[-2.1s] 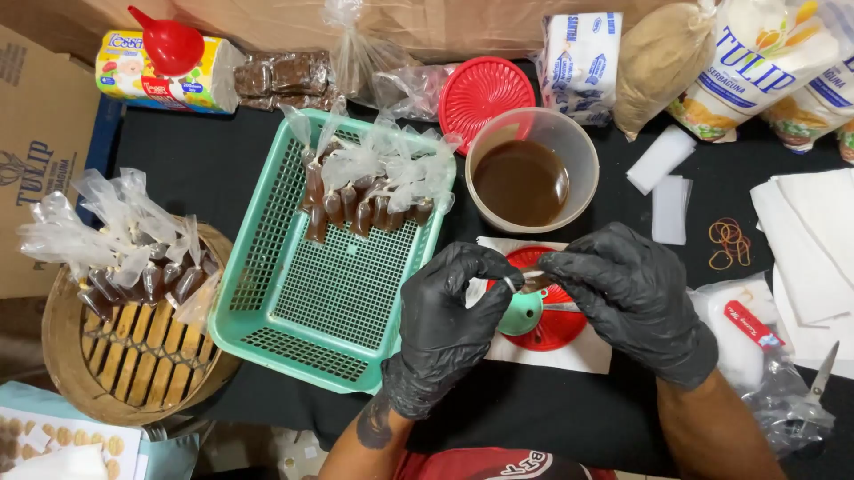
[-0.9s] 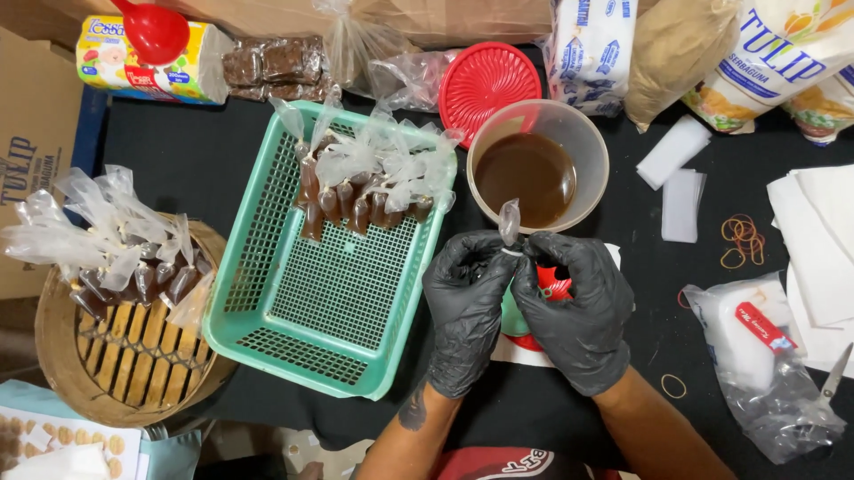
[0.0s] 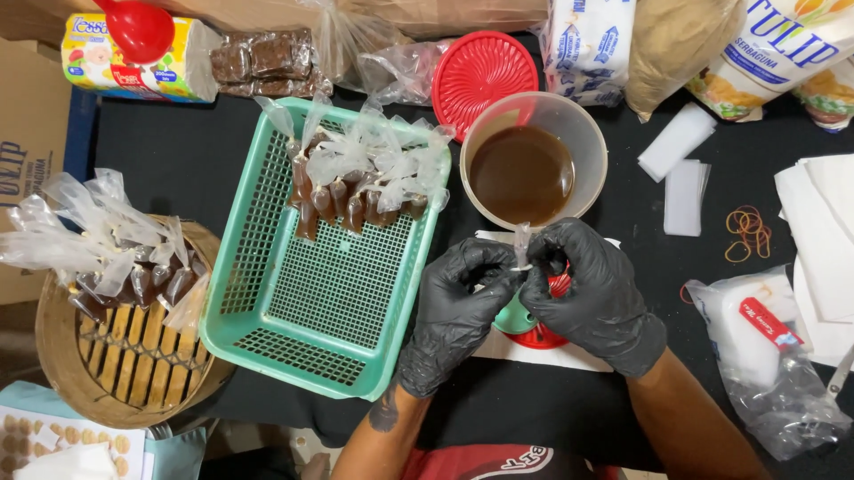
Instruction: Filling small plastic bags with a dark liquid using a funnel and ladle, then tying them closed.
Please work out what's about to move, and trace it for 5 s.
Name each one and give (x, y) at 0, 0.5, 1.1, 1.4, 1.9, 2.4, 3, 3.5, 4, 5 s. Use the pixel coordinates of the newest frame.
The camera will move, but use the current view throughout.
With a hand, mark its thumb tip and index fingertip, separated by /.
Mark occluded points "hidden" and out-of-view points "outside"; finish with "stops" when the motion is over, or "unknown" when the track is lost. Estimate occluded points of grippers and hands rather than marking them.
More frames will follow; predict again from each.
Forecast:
small tied plastic bag of dark liquid: (522, 263) (521, 261) (521, 254) (513, 247) (514, 250) (510, 255) (508, 249) (535, 254) (555, 260) (516, 257)
left hand: (524, 266)/(516, 257) (517, 266)/(519, 257) (521, 267)/(511, 256) (512, 255)/(501, 243) (501, 249)/(506, 249) (503, 247)/(495, 243) (501, 260)/(487, 248) (506, 265)/(488, 255) (545, 275)/(536, 263) (494, 272)/(496, 271)
right hand: (534, 265)/(532, 248) (541, 271)/(539, 258) (534, 263)/(534, 255) (511, 274)/(521, 251) (511, 265)/(519, 263) (499, 280)/(511, 268) (509, 259)/(514, 249) (547, 252)/(550, 249) (557, 256)/(567, 248) (588, 236)/(595, 224)

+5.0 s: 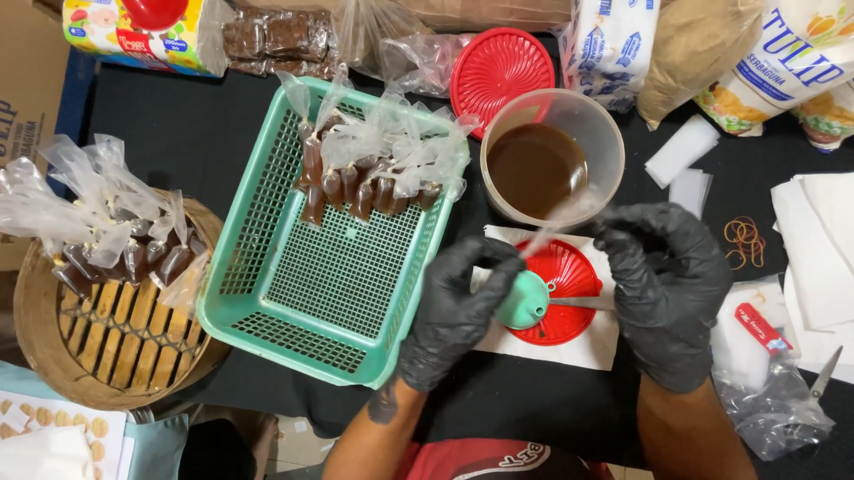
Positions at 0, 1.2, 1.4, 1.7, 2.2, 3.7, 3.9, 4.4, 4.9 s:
small tied plastic bag of dark liquid: (528, 251) (375, 165) stops
small clear plastic bag: hidden (685, 202) (705, 209) (690, 248) (600, 235) (527, 272) (527, 265) (530, 273) (529, 292)
stack of empty plastic bags: (689, 192) (689, 192) (693, 180) (675, 210) stops
left hand: (515, 260)/(516, 259) (386, 175)/(373, 147) (444, 216)/(439, 187) (566, 256)/(581, 208) (560, 269)/(563, 238) (531, 256)/(520, 247) (516, 248)/(531, 240) (524, 252)/(528, 252) (534, 265)/(524, 260)
right hand: (610, 228)/(617, 217) (704, 223)/(710, 216) (749, 214)/(767, 198) (755, 248)/(768, 222) (648, 235)/(651, 230) (518, 311)/(514, 303) (521, 309)/(518, 296) (519, 306)/(518, 294) (528, 304)/(552, 256)

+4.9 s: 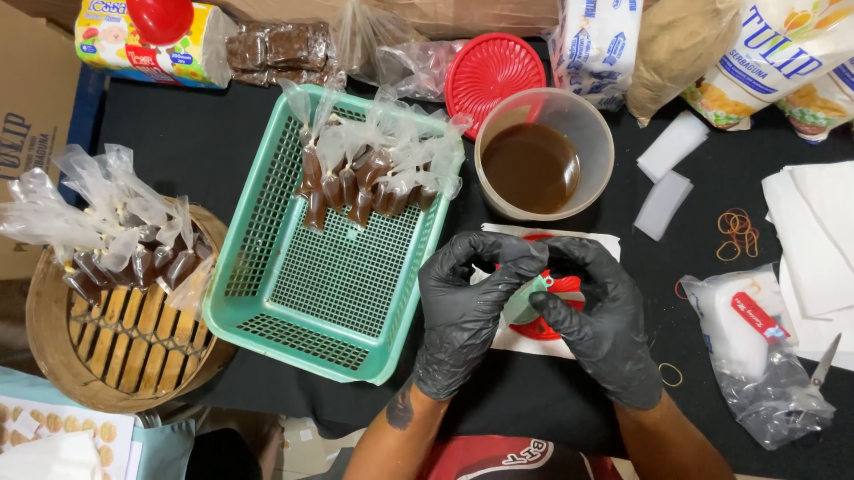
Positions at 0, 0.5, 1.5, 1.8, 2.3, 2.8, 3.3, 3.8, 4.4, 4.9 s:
small clear plastic bag: (526, 283) (494, 275) (510, 279) (511, 280) (510, 267) (502, 281) (516, 282) (508, 261) (526, 286) (538, 277)
mint green funnel: (522, 299) (522, 299) (522, 299) (527, 294) (564, 289) (612, 232) (597, 220) (609, 197) (595, 197) (558, 174)
left hand: (529, 254)/(520, 251) (518, 238)/(503, 235) (533, 259)/(518, 257) (530, 263)/(523, 265) (515, 259)/(505, 258) (532, 270)/(525, 267) (552, 271)/(538, 251) (540, 250)/(536, 219) (550, 250)/(544, 230) (545, 228)/(536, 220)
right hand: (526, 296)/(549, 249) (595, 245)/(604, 218) (556, 305)/(560, 270) (552, 284)/(552, 277) (600, 296)/(595, 280) (648, 272)/(668, 246) (620, 274)/(600, 250) (621, 257)/(615, 226) (607, 253)/(587, 223) (526, 297)/(534, 261)

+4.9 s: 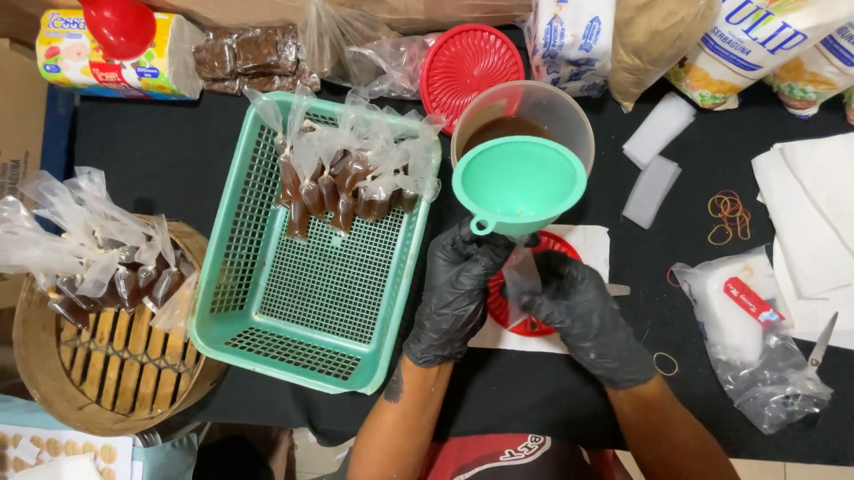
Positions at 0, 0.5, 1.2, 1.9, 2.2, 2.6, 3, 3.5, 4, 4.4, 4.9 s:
small clear plastic bag: (522, 277) (517, 284) hidden hidden (461, 252) stops
mint green funnel: (519, 184) (499, 192) (472, 205) (474, 202) (476, 206) (476, 204) (477, 205) (477, 203) stops
metal ladle: (614, 289) (614, 289) (556, 286) (629, 189) (526, 144) (547, 171) (560, 160) (564, 159) (572, 160) (609, 122) (504, 228)
left hand: (523, 230)/(514, 221) (522, 235)/(508, 217) (468, 240)/(471, 228) (463, 235)/(464, 217) (477, 230)/(469, 220) (475, 229)/(466, 219) (468, 234)/(463, 217) stops
right hand: (512, 296)/(520, 259) (514, 299)/(505, 297) (605, 291)/(609, 275) (724, 194)/(710, 188) (564, 170)/(565, 149) (562, 152)/(572, 146) (617, 125)/(616, 128) (623, 123)/(617, 125) (634, 119)/(626, 139) (698, 63)/(675, 76) (563, 247)/(552, 219)

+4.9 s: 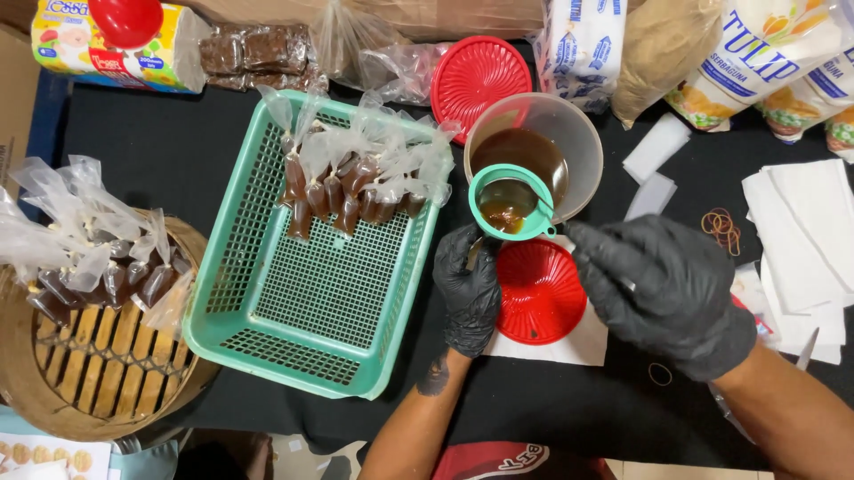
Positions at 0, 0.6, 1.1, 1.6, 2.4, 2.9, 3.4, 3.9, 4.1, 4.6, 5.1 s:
small clear plastic bag: (475, 253) hidden hidden hidden hidden hidden hidden hidden hidden (487, 246) (506, 253)
mint green funnel: (511, 203) (540, 202) (538, 210) (541, 206) (531, 200) (491, 199) (522, 246) (512, 242) (515, 242) (587, 277) (524, 304)
metal ladle: (547, 229) (629, 290) (633, 284) (636, 240) (611, 233) (569, 299) (557, 320) stops
left hand: (481, 243)/(480, 223) (494, 236)/(476, 217) (505, 243)/(498, 217) (510, 241)/(504, 215) (506, 236)/(498, 207) (474, 246)/(471, 222) (496, 261)/(485, 230) (494, 262)/(480, 228) (488, 262)/(483, 234) (482, 248)/(484, 235) (510, 249)/(501, 243)
right hand: (584, 253)/(575, 226) (640, 350)/(650, 348) (633, 371)/(607, 363) (649, 363)/(630, 359) (645, 374)/(675, 334) (601, 297)/(593, 288) (609, 342)/(616, 321) (548, 325)/(566, 305) (536, 314)/(554, 308) (647, 282)/(645, 272) (569, 283)/(584, 264)

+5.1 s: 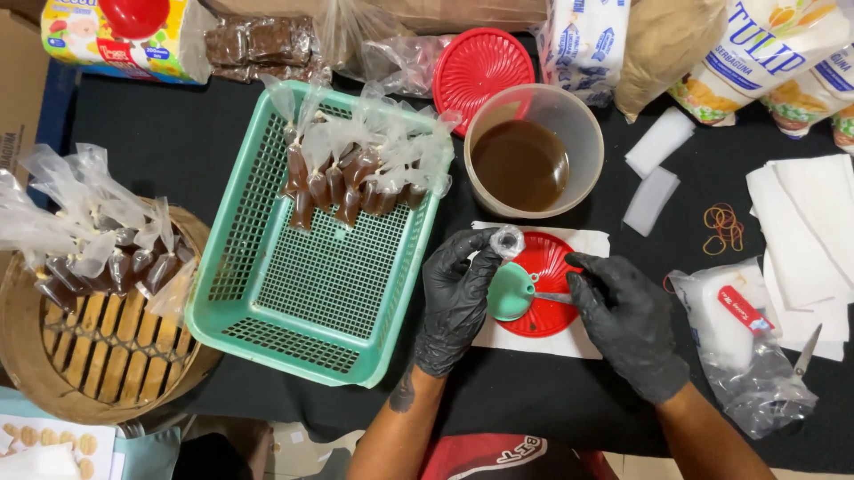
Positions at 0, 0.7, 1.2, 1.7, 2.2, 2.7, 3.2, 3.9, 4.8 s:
small clear plastic bag: (504, 244) (541, 248) (556, 218) (554, 218) (524, 225) (502, 211) (516, 228) (512, 225) (517, 230)
left hand: (508, 240)/(499, 233) (518, 244)/(522, 240) (540, 243)/(549, 217) (539, 236)/(561, 216) (523, 214)/(550, 215) (499, 177)/(510, 167) (549, 189)/(551, 186) (528, 190)/(527, 181) (523, 192)/(532, 188)
right hand: (568, 275)/(583, 256) (521, 241)/(531, 227) (555, 202)/(561, 199) (566, 199)/(575, 202) (591, 271)/(610, 156) (509, 251)/(532, 227) (549, 251)/(511, 251) (512, 272)/(561, 222) (525, 272)/(552, 230)

